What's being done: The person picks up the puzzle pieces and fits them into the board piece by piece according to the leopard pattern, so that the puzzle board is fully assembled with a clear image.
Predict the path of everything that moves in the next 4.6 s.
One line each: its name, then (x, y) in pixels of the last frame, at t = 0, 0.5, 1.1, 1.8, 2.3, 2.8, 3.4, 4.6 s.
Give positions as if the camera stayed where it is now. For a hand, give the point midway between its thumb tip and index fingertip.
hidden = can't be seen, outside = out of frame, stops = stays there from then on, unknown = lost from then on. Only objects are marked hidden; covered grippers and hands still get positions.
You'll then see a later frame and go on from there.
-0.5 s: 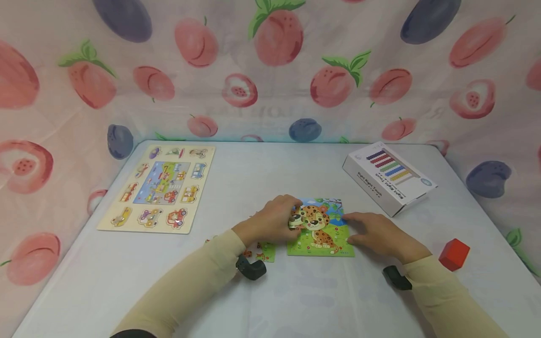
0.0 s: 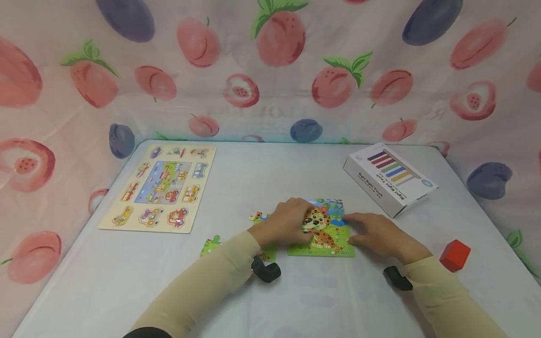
left hand: (314, 221) (319, 221) (321, 222) (323, 223) (323, 222) (321, 220) (317, 219) (261, 218)

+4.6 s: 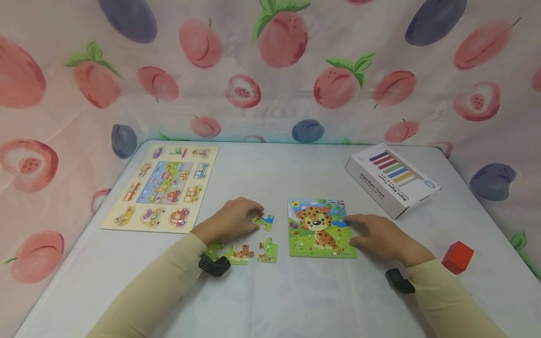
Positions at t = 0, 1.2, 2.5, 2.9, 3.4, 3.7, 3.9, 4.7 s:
blue and green puzzle piece: (264, 221) (265, 217) (309, 218) (322, 217) (333, 218) (336, 219) stops
left hand: (263, 218) (264, 215) (307, 217) (317, 221) (326, 221) (329, 224) stops

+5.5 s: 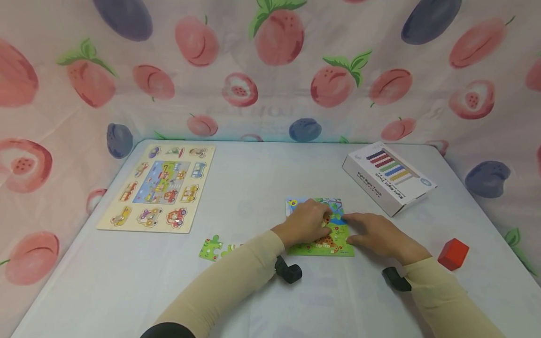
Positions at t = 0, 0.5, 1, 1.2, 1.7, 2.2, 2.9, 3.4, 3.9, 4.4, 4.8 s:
leopard tail and grass puzzle piece: (268, 252) (268, 252) (268, 252) (268, 252) (268, 252) (268, 250) (271, 247) (278, 240) (304, 236) (319, 235) (329, 235)
left hand: (332, 222) (324, 216) (305, 222) (295, 226) (275, 239) (271, 246) (274, 244) (281, 238) (306, 235) (320, 233) (328, 233)

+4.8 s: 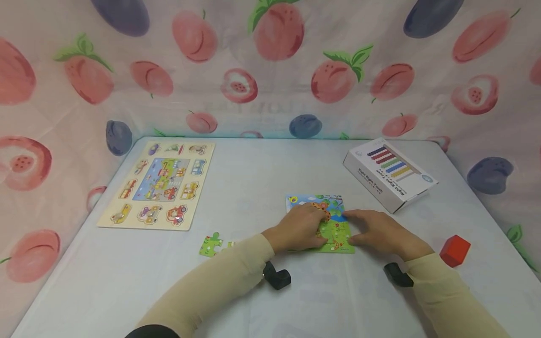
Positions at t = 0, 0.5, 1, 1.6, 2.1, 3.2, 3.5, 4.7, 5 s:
left hand: (328, 230) (336, 232) (340, 233) (336, 232) (334, 233) (324, 228) (303, 228) (242, 243) (240, 245)

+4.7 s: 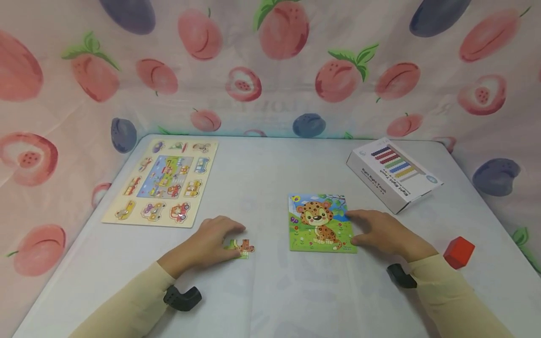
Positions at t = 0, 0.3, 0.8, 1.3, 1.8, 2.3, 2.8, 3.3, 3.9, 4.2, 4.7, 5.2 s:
leopard paws puzzle piece: (242, 249) (241, 248) (244, 246) (247, 239) (257, 235) (277, 233) (296, 235) (311, 236) (319, 236) (321, 236) stops
left hand: (245, 241) (242, 244) (244, 242) (246, 238) (257, 235) (278, 234) (296, 236) (311, 238) (320, 239) (323, 238) stops

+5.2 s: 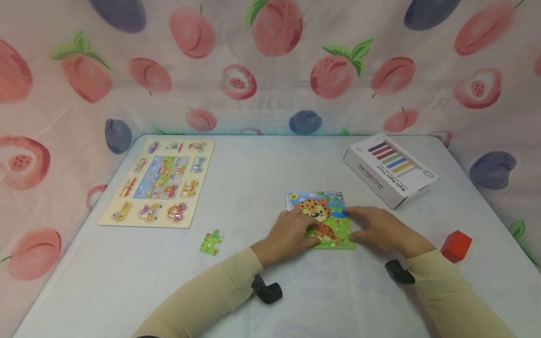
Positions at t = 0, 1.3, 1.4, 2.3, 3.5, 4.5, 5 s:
green grass corner puzzle piece: (211, 242) (211, 242) (211, 242) (211, 242) (212, 242) (212, 241) (225, 236)
left hand: (322, 234) (319, 235) (318, 235) (278, 224) (222, 234) (216, 242) (229, 236)

